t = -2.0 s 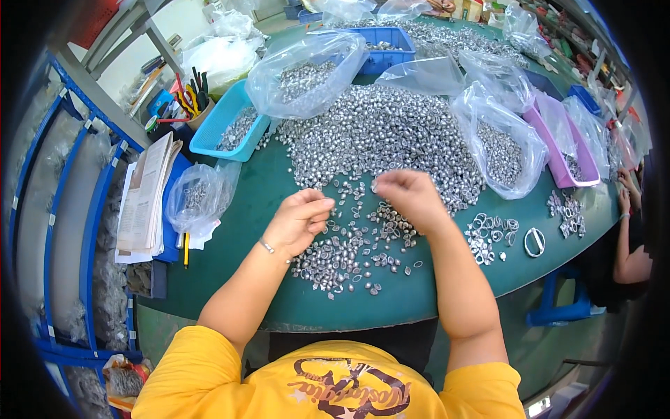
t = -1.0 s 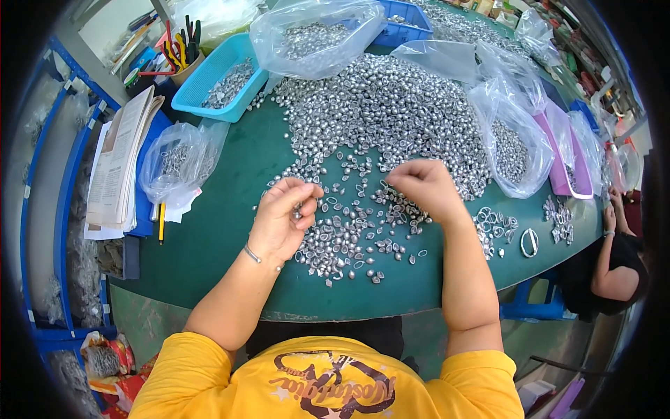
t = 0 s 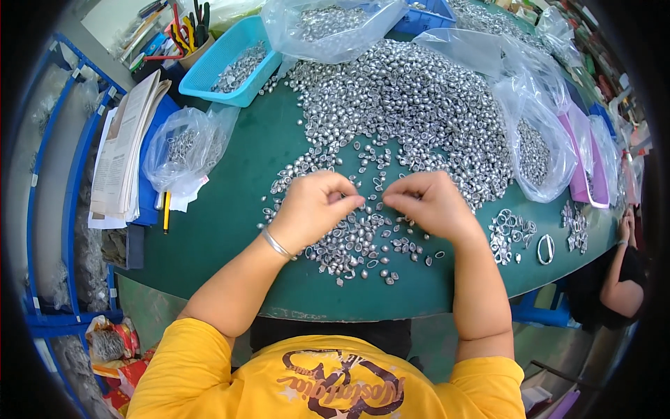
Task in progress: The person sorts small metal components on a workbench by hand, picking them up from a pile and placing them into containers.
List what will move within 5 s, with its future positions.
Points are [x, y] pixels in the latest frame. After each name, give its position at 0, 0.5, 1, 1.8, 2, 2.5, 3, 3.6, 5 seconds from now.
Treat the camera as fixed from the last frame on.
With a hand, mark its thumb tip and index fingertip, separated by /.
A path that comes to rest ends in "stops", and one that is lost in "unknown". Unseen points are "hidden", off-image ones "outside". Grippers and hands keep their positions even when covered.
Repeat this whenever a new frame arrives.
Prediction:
handful of silver metal caps: hidden hidden [402, 202] [421, 198] [407, 205] [392, 234] [400, 212] hidden [426, 214]
small silver oval cap: hidden hidden hidden hidden hidden hidden [374, 201] [376, 205] [391, 217]
left hand: [354, 197]/[351, 197] [332, 174]/[331, 172] [360, 192]/[359, 187] [351, 186]/[352, 180] [361, 197]/[362, 191] [376, 222]/[386, 216] [362, 199]/[371, 205] [368, 202]/[372, 209] [346, 210]/[347, 207]
right hand: [393, 199]/[391, 199] [383, 200]/[386, 202] [393, 187]/[384, 182] [422, 169]/[407, 176] [414, 171]/[387, 177] [399, 174]/[357, 196] [374, 211]/[371, 190] [381, 207]/[380, 196] [395, 222]/[394, 215]

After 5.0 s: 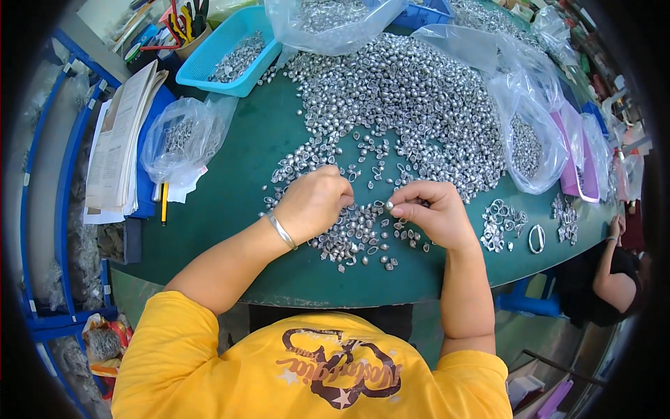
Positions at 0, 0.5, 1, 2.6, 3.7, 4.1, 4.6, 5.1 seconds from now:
handful of silver metal caps: [423, 203] [425, 204] hidden hidden hidden hidden hidden [451, 244]
small silver oval cap: [389, 205] [393, 208] [374, 212] hidden hidden hidden hidden hidden
left hand: [346, 199]/[347, 196] [344, 183]/[343, 188] [368, 214]/[370, 214] [387, 280]/[394, 293] [384, 282]/[393, 290] [386, 281]/[393, 290] [386, 282]/[390, 295] [385, 282]/[390, 295]
right hand: [393, 211]/[393, 204] [394, 214]/[395, 206] [381, 218]/[380, 210] [417, 221]/[414, 218] [441, 212]/[434, 224] [417, 209]/[416, 202] [422, 239]/[420, 231] [430, 245]/[431, 245]

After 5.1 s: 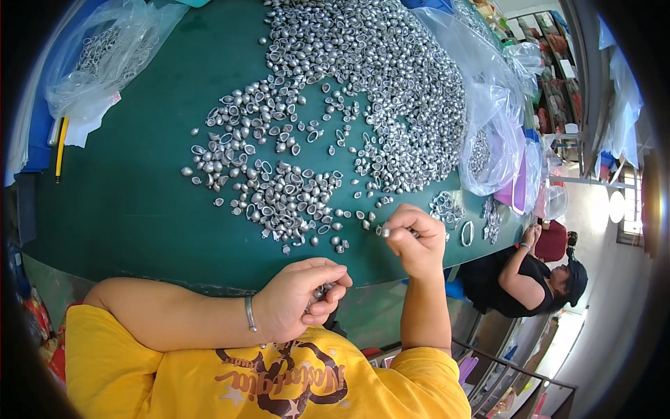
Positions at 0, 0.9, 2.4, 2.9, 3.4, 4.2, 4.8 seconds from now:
handful of silver metal caps: [414, 234] [403, 243] hidden hidden hidden hidden hidden
left hand: [338, 267]/[344, 283] [332, 257]/[355, 276] [412, 121]/[413, 115] [354, 225]/[358, 217] [365, 220]/[371, 212] [367, 199]/[375, 195] [372, 215]/[379, 204]
right hand: [390, 231]/[389, 231] [413, 218]/[401, 218] [401, 254]/[410, 246] [375, 237]/[379, 232] [388, 242]/[387, 237] [395, 220]/[395, 215] [412, 211]/[407, 211]

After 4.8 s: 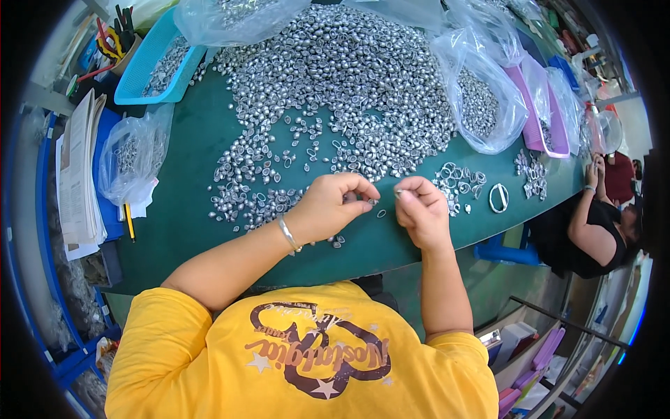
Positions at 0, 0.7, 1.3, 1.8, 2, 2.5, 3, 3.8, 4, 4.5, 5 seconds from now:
small bunch of silver metal caps: [351, 197] [351, 197] [352, 198] [312, 205] [296, 208] [296, 209] hidden hidden hidden hidden hidden
left hand: [365, 209]/[369, 197] [369, 187]/[369, 182] [365, 208]/[365, 196] [295, 193]/[307, 191] [290, 194]/[311, 185] [295, 212]/[309, 181] [320, 205]/[324, 198] [321, 229]/[319, 227] [327, 241]/[327, 234] [319, 237]/[317, 229] [310, 238]/[308, 231]
right hand: [400, 195]/[398, 196] [400, 191]/[395, 190] [399, 201]/[393, 195] [341, 222]/[338, 215] [337, 219]/[335, 210] [335, 215]/[336, 209] [372, 225]/[366, 221] [344, 235]/[339, 226] [350, 231]/[347, 227] [344, 236]/[346, 232] [346, 245]/[354, 237]

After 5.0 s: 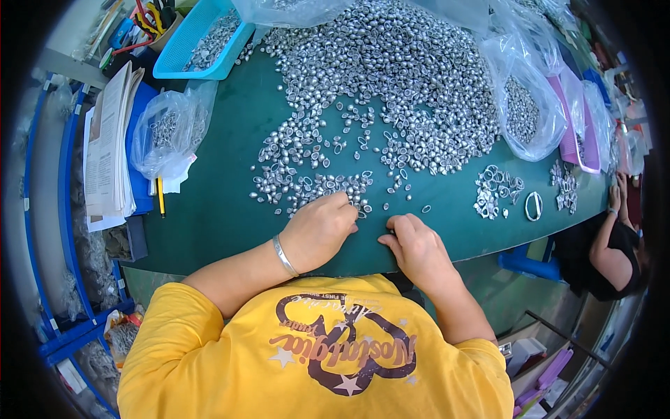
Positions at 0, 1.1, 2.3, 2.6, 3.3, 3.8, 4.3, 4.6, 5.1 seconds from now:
small bunch of silver metal caps: hidden [313, 213] hidden hidden hidden hidden hidden hidden [297, 197]
small bunch of silver metal caps: hidden [408, 230] [409, 219] hidden hidden hidden hidden [380, 193] [393, 187]
left hand: [352, 228]/[352, 220] [327, 195]/[328, 196] [354, 212]/[354, 204] [345, 196]/[340, 195] [338, 202]/[336, 200] [338, 191]/[335, 187] [330, 188]/[334, 188] [317, 179]/[325, 190] [300, 172]/[308, 183]
right hand: [387, 237]/[396, 230] [402, 208]/[397, 214] [398, 201]/[393, 203] [364, 204]/[362, 196] [368, 207]/[368, 202] [376, 202]/[368, 198] [359, 192]/[356, 184] [358, 190]/[358, 184] [399, 161]/[388, 169]

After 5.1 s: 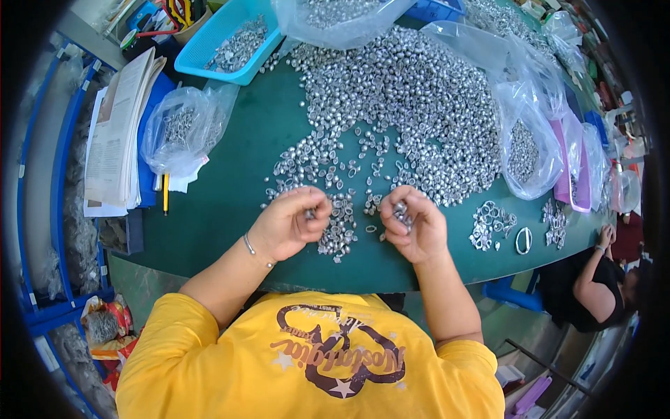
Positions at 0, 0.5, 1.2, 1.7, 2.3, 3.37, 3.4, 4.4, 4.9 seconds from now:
small silver oval cap: hidden hidden [328, 219] [354, 246] [353, 247] hidden hidden hidden hidden
left hand: [316, 189]/[323, 201] [347, 237]/[346, 231] [322, 216]/[327, 214] [351, 239]/[358, 243] [346, 240]/[355, 242] [336, 205]/[334, 219] [333, 202]/[332, 216] [326, 192]/[332, 204] [304, 179]/[312, 190]
right hand: [409, 190]/[399, 197] [388, 238]/[393, 233] [364, 238]/[365, 230] [361, 248]/[364, 240] [360, 248]/[360, 244] [388, 204]/[384, 197] [388, 204]/[382, 196] [411, 195]/[409, 191] [413, 195]/[406, 189]

